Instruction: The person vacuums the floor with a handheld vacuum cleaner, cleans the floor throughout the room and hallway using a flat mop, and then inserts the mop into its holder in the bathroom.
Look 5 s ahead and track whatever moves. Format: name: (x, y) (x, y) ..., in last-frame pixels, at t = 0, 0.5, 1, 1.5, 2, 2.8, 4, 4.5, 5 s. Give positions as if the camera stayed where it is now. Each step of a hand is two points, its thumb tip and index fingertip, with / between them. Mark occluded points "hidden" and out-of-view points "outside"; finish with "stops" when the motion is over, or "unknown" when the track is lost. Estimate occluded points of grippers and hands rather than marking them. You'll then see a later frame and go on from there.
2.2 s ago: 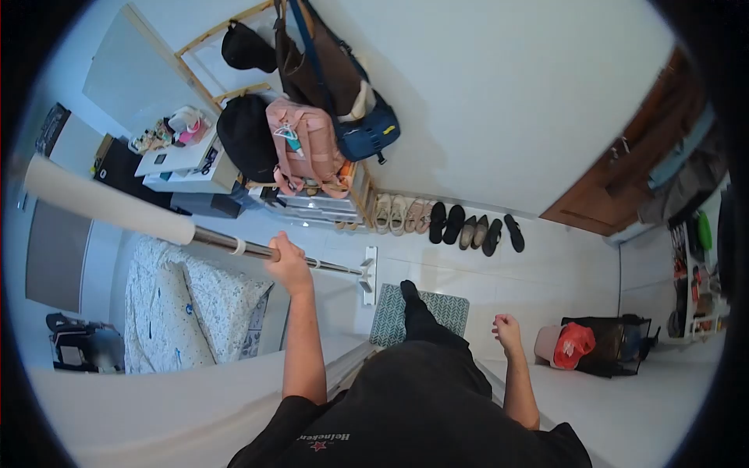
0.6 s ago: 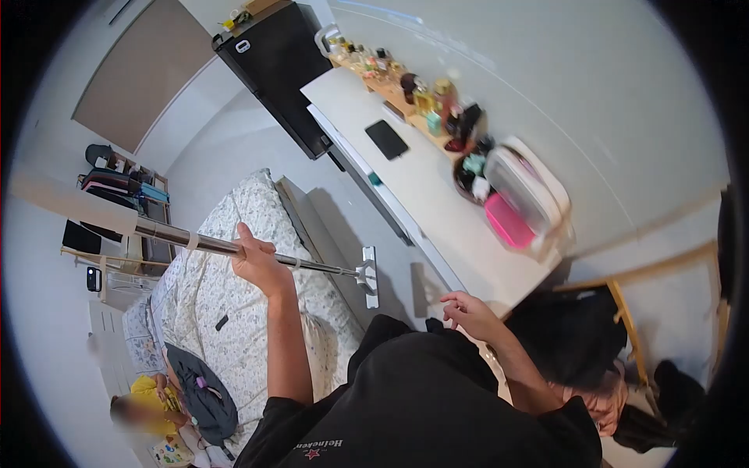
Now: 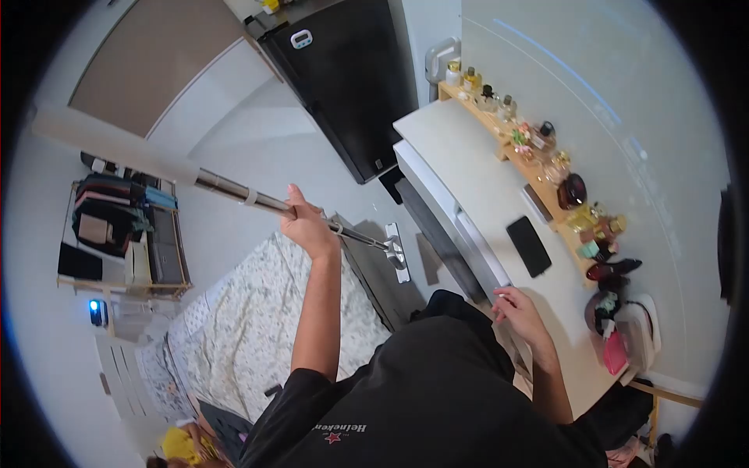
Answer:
flat mop with metal pole and white grip: (263, 201) (219, 135) (205, 121) (197, 118) (191, 145) (195, 121) (196, 158) (231, 171) (190, 199)
left hand: (289, 188)/(304, 212) (234, 124)/(242, 138) (215, 113)/(222, 119) (207, 112)/(211, 122) (199, 144)/(203, 146) (176, 101)/(184, 112) (219, 167)/(218, 172) (238, 170)/(238, 167) (212, 226)/(214, 230)
right hand: (500, 299)/(494, 295) (362, 139)/(359, 137) (223, 83)/(220, 75) (144, 50)/(144, 44) (186, 76)/(183, 66) (299, 52)/(318, 40) (178, 97)/(187, 119) (253, 122)/(251, 125) (212, 182)/(211, 183)

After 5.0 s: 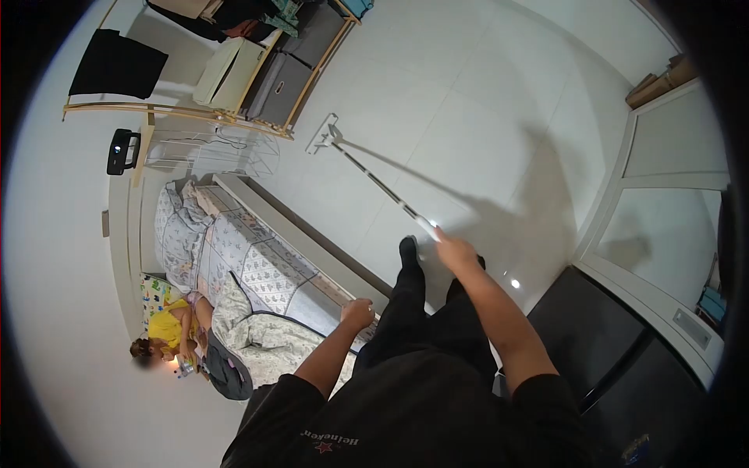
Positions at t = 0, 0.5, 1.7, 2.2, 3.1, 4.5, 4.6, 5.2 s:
flat mop with metal pole and white grip: (386, 191) (406, 220) (310, 197) (459, 285) (473, 306) (382, 179) (353, 125) (446, 250)
left hand: (372, 310)/(370, 304) (348, 261)/(349, 262) (328, 276)/(329, 276) (368, 315)/(368, 313) (374, 295)/(372, 292) (317, 236)/(319, 236) (311, 236)/(313, 237) (325, 229)/(326, 229)
right hand: (443, 250)/(441, 234) (483, 320)/(487, 298) (363, 244)/(370, 230) (546, 371)/(556, 364) (520, 425)/(530, 427) (417, 287)/(428, 289) (389, 202)/(399, 201) (457, 389)/(466, 397)

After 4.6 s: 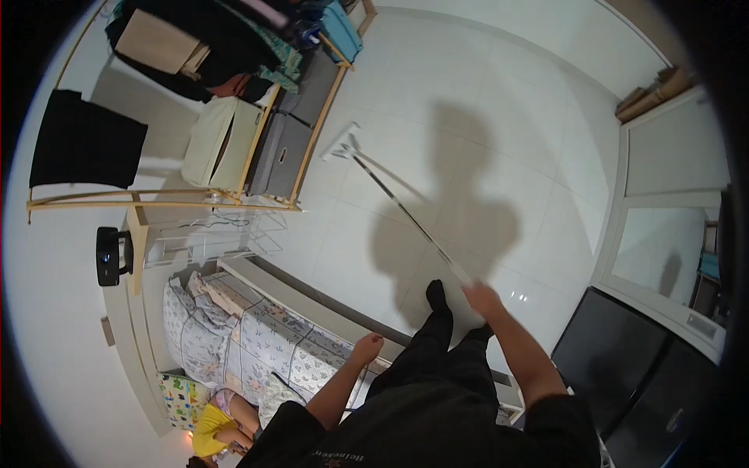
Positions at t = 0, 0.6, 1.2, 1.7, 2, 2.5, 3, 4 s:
flat mop with metal pole and white grip: (404, 211) (508, 320) (472, 238) (533, 388) (514, 353) (514, 381) (466, 362) (485, 391)
left hand: (382, 339)/(380, 337) (400, 332)/(396, 329) (411, 369)/(409, 366) (475, 406)/(470, 400) (503, 397)/(512, 379) (537, 418)/(536, 413) (470, 363)/(467, 362) (480, 382)/(476, 385)
right hand: (462, 294)/(467, 289) (542, 431)/(549, 433) (502, 306)/(508, 307) (557, 467)/(564, 464) (535, 409)/(539, 405) (557, 450)/(563, 433) (518, 419)/(515, 405) (523, 442)/(520, 432)

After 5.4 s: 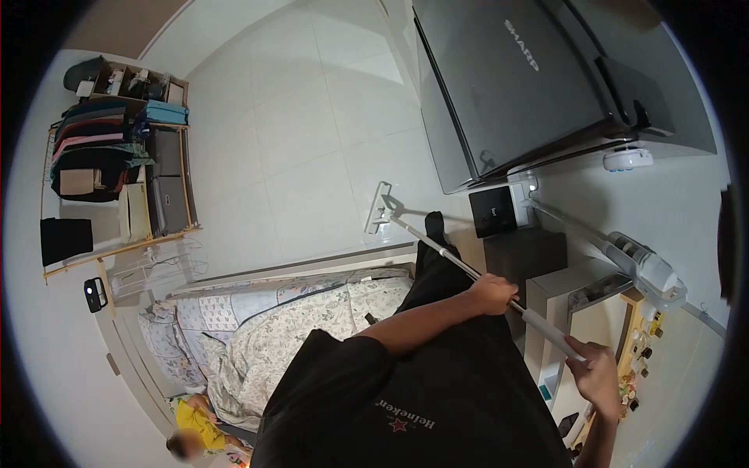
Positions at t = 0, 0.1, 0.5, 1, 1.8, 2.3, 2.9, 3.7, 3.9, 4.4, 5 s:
flat mop with metal pole and white grip: (470, 270) (459, 266) (455, 249) (474, 273) (458, 275) (470, 272) (470, 273) (466, 270) (447, 259) (327, 243) (454, 254)
left hand: (503, 300)/(507, 296) (499, 295)/(500, 292) (505, 269)/(499, 267) (509, 287)/(502, 287) (498, 302)/(496, 301) (510, 292)/(500, 293) (509, 300)/(500, 300) (494, 285)/(495, 281) (476, 277)/(478, 271) (349, 236)/(344, 242) (495, 281)/(493, 277)
right hand: (569, 361)/(572, 337) (563, 355)/(565, 332) (575, 323)/(572, 296) (563, 312)/(572, 298) (570, 307)/(569, 302) (569, 308)/(568, 303) (570, 309)/(568, 304) (604, 343)/(591, 360) (585, 324)/(583, 343) (374, 242)/(386, 250) (610, 324)/(603, 317)

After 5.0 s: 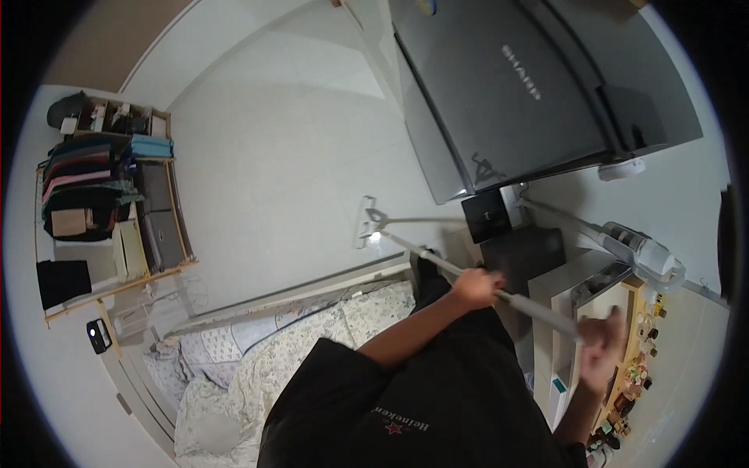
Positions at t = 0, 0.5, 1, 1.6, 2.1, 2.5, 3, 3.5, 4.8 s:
flat mop with metal pole and white grip: (451, 268) (375, 244) (444, 262) (454, 269) (446, 264) (397, 234) (398, 219) (407, 231) (432, 240)
left hand: (494, 288)/(492, 284) (403, 248)/(400, 249) (468, 283)/(467, 279) (477, 294)/(482, 289) (481, 301)/(481, 296) (427, 263)/(427, 256) (376, 284)/(367, 274) (389, 294)/(383, 288) (403, 361)/(395, 355)
right hand: (612, 318)/(604, 312) (470, 266)/(480, 277) (565, 325)/(566, 336) (570, 334)/(578, 347) (544, 366)/(539, 339) (486, 311)/(480, 290) (492, 279)/(489, 265) (502, 301)/(503, 288) (477, 308)/(480, 309)

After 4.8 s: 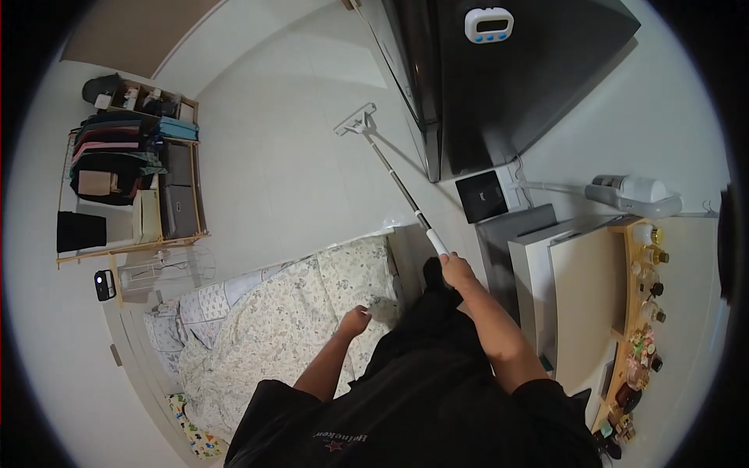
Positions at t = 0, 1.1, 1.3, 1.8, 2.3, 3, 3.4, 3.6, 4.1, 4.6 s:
flat mop with metal pole and white grip: (400, 187) (357, 182) (363, 202) (379, 204) (409, 195) (481, 216) (506, 277) (515, 313) (501, 383) (492, 374)
left hand: (371, 315)/(365, 310) (388, 220)/(385, 193) (398, 217)/(395, 215) (411, 213)/(410, 213) (448, 205)/(445, 205) (518, 238)/(511, 242) (529, 302)/(529, 302) (528, 328)/(528, 326) (497, 406)/(498, 399) (461, 389)/(463, 378)
right hand: (447, 259)/(453, 264) (419, 231)/(421, 232) (432, 231)/(433, 228) (473, 194)/(464, 201) (533, 170)/(532, 196) (633, 273)/(617, 298) (617, 369)/(600, 384) (602, 398)/(587, 410) (517, 467)/(518, 459) (495, 439)/(504, 427)

